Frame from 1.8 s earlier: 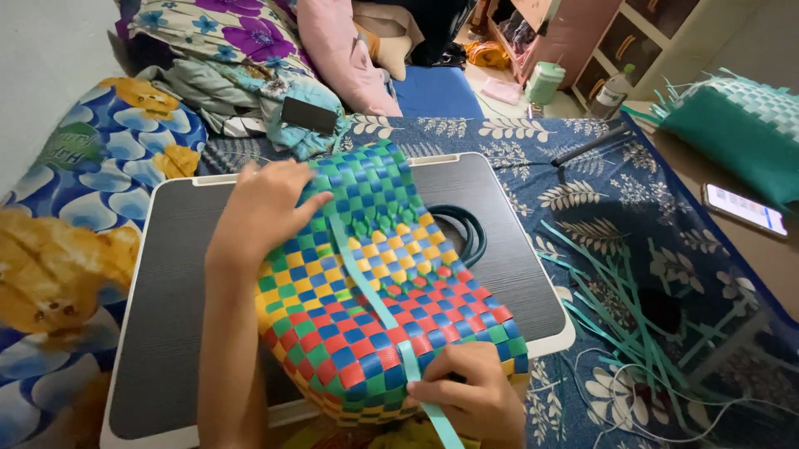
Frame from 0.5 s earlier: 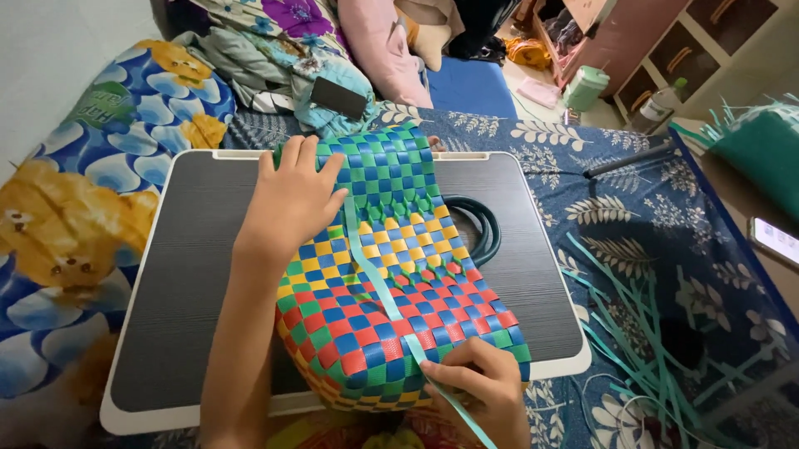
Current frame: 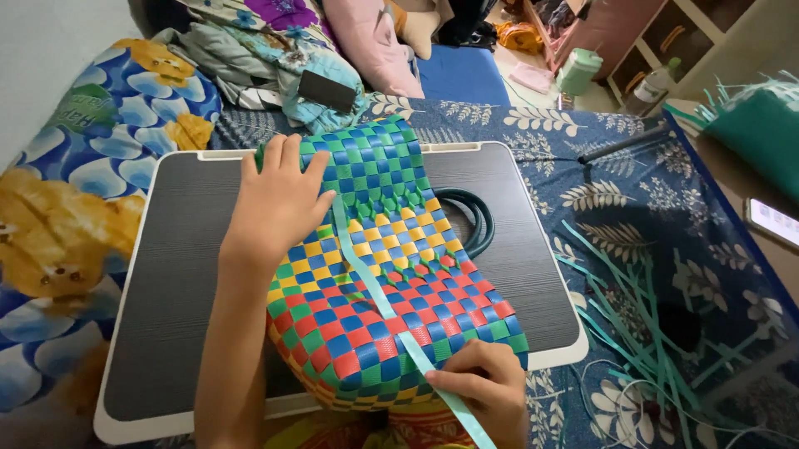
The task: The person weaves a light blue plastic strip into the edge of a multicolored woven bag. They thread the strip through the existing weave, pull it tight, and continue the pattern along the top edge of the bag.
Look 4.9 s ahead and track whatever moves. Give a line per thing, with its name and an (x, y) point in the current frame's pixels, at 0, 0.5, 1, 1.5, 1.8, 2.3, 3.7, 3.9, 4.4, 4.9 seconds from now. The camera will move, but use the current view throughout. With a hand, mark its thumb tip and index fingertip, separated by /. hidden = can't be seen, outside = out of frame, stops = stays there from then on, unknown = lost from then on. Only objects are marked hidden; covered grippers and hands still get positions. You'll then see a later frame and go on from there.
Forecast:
light blue plastic strip: (387, 311) (386, 312) (375, 308) (373, 299) (374, 299) (374, 303) (374, 305) (374, 305) (373, 303) (362, 283)
left hand: (329, 191)/(321, 157) (327, 191)/(320, 156) (325, 196)/(312, 160) (325, 194)/(300, 138) (324, 196)/(316, 146) (321, 198)/(321, 166) (320, 199)/(321, 166) (320, 199)/(321, 166) (319, 199)/(320, 165) (310, 201)/(310, 166)
right hand: (436, 373)/(427, 369) (426, 366)/(419, 355) (422, 365)/(420, 359) (417, 379)/(419, 375) (419, 397)/(422, 378) (421, 399)/(425, 374) (421, 403)/(423, 377) (421, 404)/(424, 377) (424, 396)/(423, 373) (443, 378)/(438, 366)

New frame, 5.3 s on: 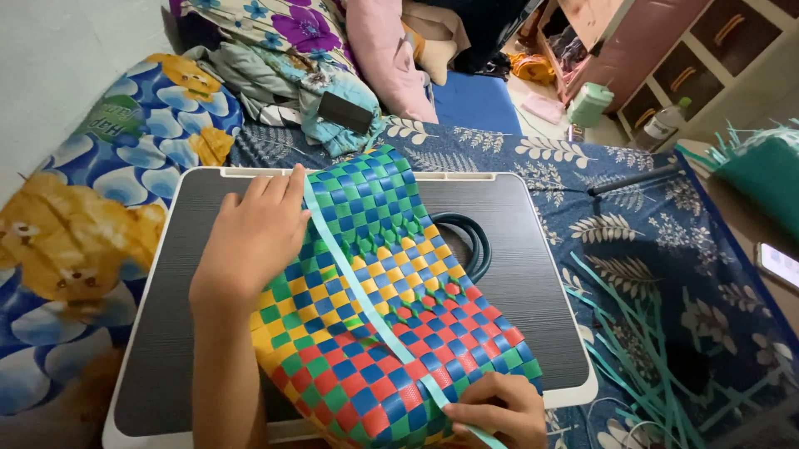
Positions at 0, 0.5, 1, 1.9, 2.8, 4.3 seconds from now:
light blue plastic strip: (375, 321) (370, 315) (375, 328) (388, 331) stops
left hand: (306, 214)/(301, 168) (311, 209)/(305, 186) (313, 210)/(309, 181) (321, 219)/(313, 191) (328, 225)/(320, 196) (326, 224)/(317, 188)
right hand: (451, 419)/(443, 404) (437, 396)/(432, 377) outside outside (470, 439)/outside (466, 423)/outside

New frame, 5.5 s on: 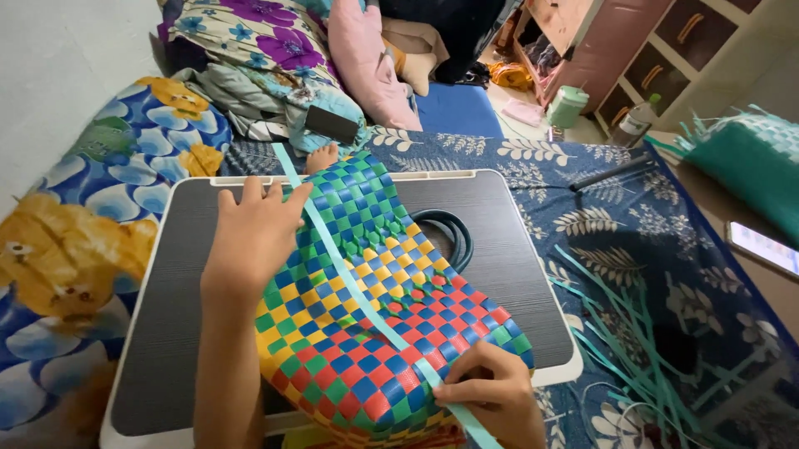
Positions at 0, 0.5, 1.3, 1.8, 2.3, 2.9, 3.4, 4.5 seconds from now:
light blue plastic strip: (367, 308) (361, 304) (361, 300) (358, 298) (354, 293) (356, 297) stops
left hand: (291, 219)/(308, 183) (281, 220)/(310, 183) (287, 220)/(312, 187) (291, 219)/(309, 188) (312, 215)/(310, 189) stops
right hand: (439, 391)/(435, 388) (446, 404)/(434, 383) (446, 402)/(442, 403) (441, 410)/(442, 396) (438, 394)/(442, 386) (436, 398)/(439, 393) stops

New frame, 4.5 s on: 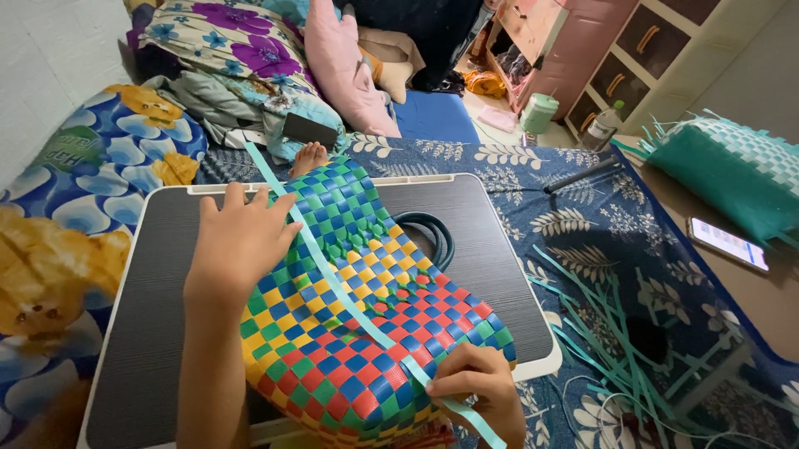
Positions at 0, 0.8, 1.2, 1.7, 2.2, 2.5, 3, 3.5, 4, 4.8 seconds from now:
light blue plastic strip: (345, 299) (344, 299) (345, 299) (344, 299) (341, 285) (344, 286) (320, 271) (317, 272) (315, 266) (328, 251)
right hand: (426, 396)/(428, 389) (424, 397)/(428, 389) (429, 394)/(429, 389) (430, 392)/(428, 386) (415, 373)/(413, 346) (438, 398)/(439, 379) (428, 366)/(428, 370) (422, 376)/(421, 372) (439, 384)/(431, 374) (419, 378)/(418, 372)

